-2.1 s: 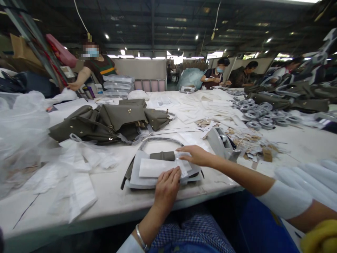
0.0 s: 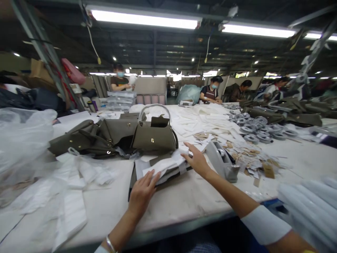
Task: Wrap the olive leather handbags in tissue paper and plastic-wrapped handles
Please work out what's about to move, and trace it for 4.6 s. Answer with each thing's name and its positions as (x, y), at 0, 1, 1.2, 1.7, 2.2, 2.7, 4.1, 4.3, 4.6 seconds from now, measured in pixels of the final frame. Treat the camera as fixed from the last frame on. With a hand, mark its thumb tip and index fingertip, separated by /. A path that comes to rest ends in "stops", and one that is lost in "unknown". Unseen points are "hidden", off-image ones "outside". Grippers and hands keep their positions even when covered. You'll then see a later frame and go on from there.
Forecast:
olive handbag wrapped in white tissue: (159, 169) (160, 167) (161, 167) (162, 169) (161, 167) (163, 166) (154, 163) (154, 161) (153, 160)
olive handbag with plastic-wrapped handle: (154, 137) (125, 106) (111, 115) (144, 116) stops
white tissue paper strip: hidden hidden hidden hidden (205, 168) (199, 168) (180, 202) (176, 195) (177, 196)
left hand: (151, 183)/(159, 172) (159, 179)/(160, 178) (158, 180)/(160, 177) (152, 185)/(160, 177) (153, 185)/(159, 173) (153, 182)/(156, 168) (148, 175)/(146, 161) stops
right hand: (182, 153)/(182, 142) (121, 86)/(125, 88) (118, 111)/(116, 108) (192, 153)/(189, 154) (210, 176)/(205, 175) (208, 167)/(205, 166) (164, 170)/(164, 169) (164, 156)/(161, 151) (162, 164)/(160, 155)

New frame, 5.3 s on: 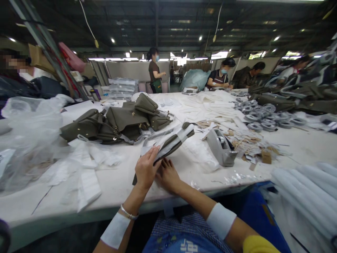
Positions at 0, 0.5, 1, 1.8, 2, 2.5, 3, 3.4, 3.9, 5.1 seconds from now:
olive handbag wrapped in white tissue: (165, 148) (172, 164) (173, 167) (174, 169) stops
white tissue paper strip: (166, 193) hidden hidden (157, 166) (159, 174) (163, 183) (165, 184) (165, 185) (164, 185) (165, 191)
left hand: (159, 159)/(159, 146) (164, 181)/(171, 175) (165, 186)/(172, 181) (164, 185)/(172, 179) (165, 186)/(170, 179) (159, 183)/(162, 174) (159, 185)/(165, 175) stops
right hand: (155, 175)/(157, 162) (171, 162)/(167, 160) unknown

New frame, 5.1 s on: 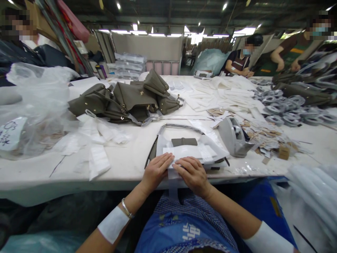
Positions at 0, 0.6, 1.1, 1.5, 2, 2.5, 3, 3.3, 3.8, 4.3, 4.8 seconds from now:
olive handbag wrapped in white tissue: (186, 153) (186, 152) (185, 152) (185, 153) (186, 152) (185, 151) (182, 151) (182, 150) (180, 149) (182, 151) (183, 150)
white tissue paper strip: (173, 172) (170, 167) (170, 170) (171, 170) (174, 187) (170, 162) (167, 154) (169, 155) (170, 158) stops
small piece of clear tape: hidden hidden hidden hidden hidden hidden hidden hidden hidden (240, 136) (256, 143)
right hand: (180, 171)/(174, 167) (173, 176)/(169, 175) (175, 178)/(170, 176) (180, 184)/(171, 181) (175, 190)/(168, 192) (168, 174)/(167, 175) (169, 150)/(169, 153) (168, 150)/(169, 148) (187, 137)/(186, 133) (239, 130)/(238, 133) (262, 135)/(256, 139)

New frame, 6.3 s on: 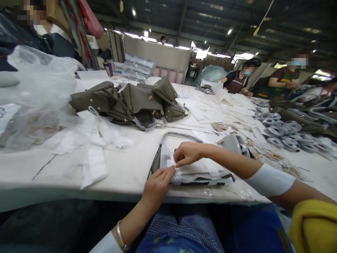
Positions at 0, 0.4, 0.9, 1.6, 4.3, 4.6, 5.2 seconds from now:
small piece of clear tape: (174, 164) (172, 163) (172, 161) (169, 157) hidden hidden hidden
brown hang tag with string: hidden hidden hidden hidden hidden (259, 161) (285, 152)
right hand: (177, 166)/(177, 166) (175, 164)/(173, 163) (172, 161)/(173, 152) (170, 155)/(168, 151) (264, 154)/(259, 153) (257, 156)/(259, 160) (285, 140)/(282, 142)

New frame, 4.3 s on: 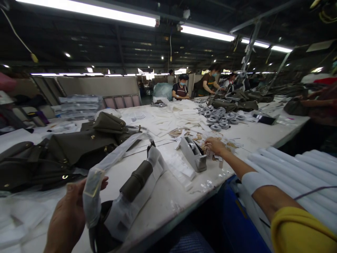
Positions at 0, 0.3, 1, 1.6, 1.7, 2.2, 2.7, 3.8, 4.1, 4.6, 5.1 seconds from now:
olive handbag wrapped in white tissue: hidden (132, 197) (129, 199) (127, 201) (124, 204) (122, 205) (125, 205) (125, 201) (124, 197) stops
brown hang tag with string: hidden (207, 150) (213, 138) (158, 164) (147, 172) (141, 175) (139, 183) (139, 195) (136, 204) (101, 249) (82, 241)
right hand: (207, 144)/(205, 144) (204, 147)/(207, 149) (208, 130)/(208, 131) (165, 138)/(167, 140) (154, 144)/(157, 145) (147, 169)/(144, 164) (152, 173)/(152, 168) (136, 186)/(131, 176) (129, 204)/(126, 183) (110, 248)/outside (88, 236)/(66, 204)

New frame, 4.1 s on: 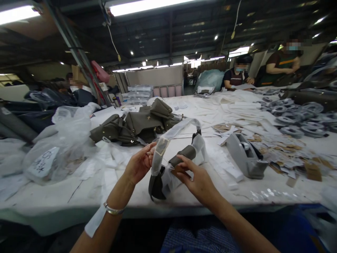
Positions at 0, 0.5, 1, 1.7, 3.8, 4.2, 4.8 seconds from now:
olive handbag wrapped in white tissue: (177, 165) (177, 165) (177, 165) (177, 165) hidden (191, 152) (174, 171)
brown hang tag with string: (184, 175) (166, 190) (155, 179) (151, 177) hidden hidden hidden
coiled plastic-wrapped strap: hidden hidden hidden hidden (290, 126) (276, 94) (185, 144)
left hand: (151, 148)/(154, 144) (146, 173)/(142, 161) (155, 182)/(154, 165) (141, 180)/(134, 166) unknown
right hand: (178, 173)/(177, 157) (171, 192)/(160, 195) (157, 179)/(149, 153) (164, 174)/(163, 169) (284, 127)/(287, 130) (270, 100)/(273, 98) (185, 157)/(182, 149)

